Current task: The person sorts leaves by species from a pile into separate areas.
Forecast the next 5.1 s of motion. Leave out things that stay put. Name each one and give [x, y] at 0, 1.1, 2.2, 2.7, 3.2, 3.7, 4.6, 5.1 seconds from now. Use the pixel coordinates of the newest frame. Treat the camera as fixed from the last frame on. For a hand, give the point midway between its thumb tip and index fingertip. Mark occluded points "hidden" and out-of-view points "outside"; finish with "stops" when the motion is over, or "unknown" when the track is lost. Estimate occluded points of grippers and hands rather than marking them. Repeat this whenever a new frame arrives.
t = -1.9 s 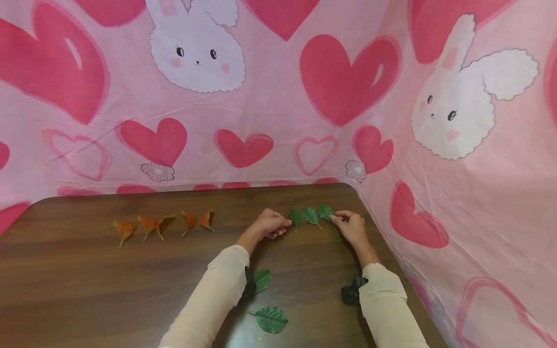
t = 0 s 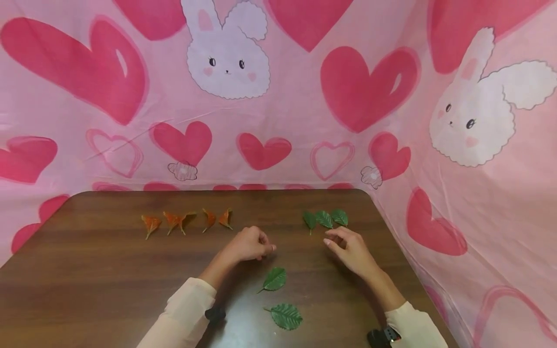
small green leaf: [275, 279] [277, 277] [276, 275] [274, 275] [273, 271] [276, 268] [273, 261] [277, 249]
large green leaf: [286, 316] [286, 316] [283, 309] [285, 305] [278, 304] [271, 296] [279, 264] [295, 248]
left hand: [271, 254] [266, 286] [264, 286] [263, 287] [265, 282] [269, 275] [270, 279] [273, 269]
right hand: [326, 240] [279, 300] [275, 323] [272, 312] [276, 298] [280, 295] [284, 277] [297, 267]

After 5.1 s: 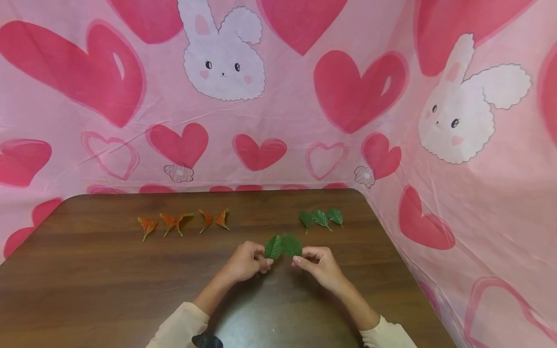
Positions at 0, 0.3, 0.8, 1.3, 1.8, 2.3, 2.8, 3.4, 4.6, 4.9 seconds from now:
small green leaf: [273, 247] [274, 247] [276, 239] [281, 236] [285, 233] [287, 229] [287, 225] [290, 222] stops
large green leaf: [291, 246] [296, 240] [305, 235] [314, 230] [323, 226] [332, 222] [337, 220] [341, 216] [351, 210] [349, 211]
left hand: [270, 267] [270, 265] [276, 258] [279, 253] [283, 250] [287, 246] [287, 241] [289, 237] [293, 231] [294, 230]
right hand: [293, 264] [298, 258] [306, 252] [316, 246] [325, 242] [337, 239] [342, 234] [347, 229] [359, 221] [358, 221]

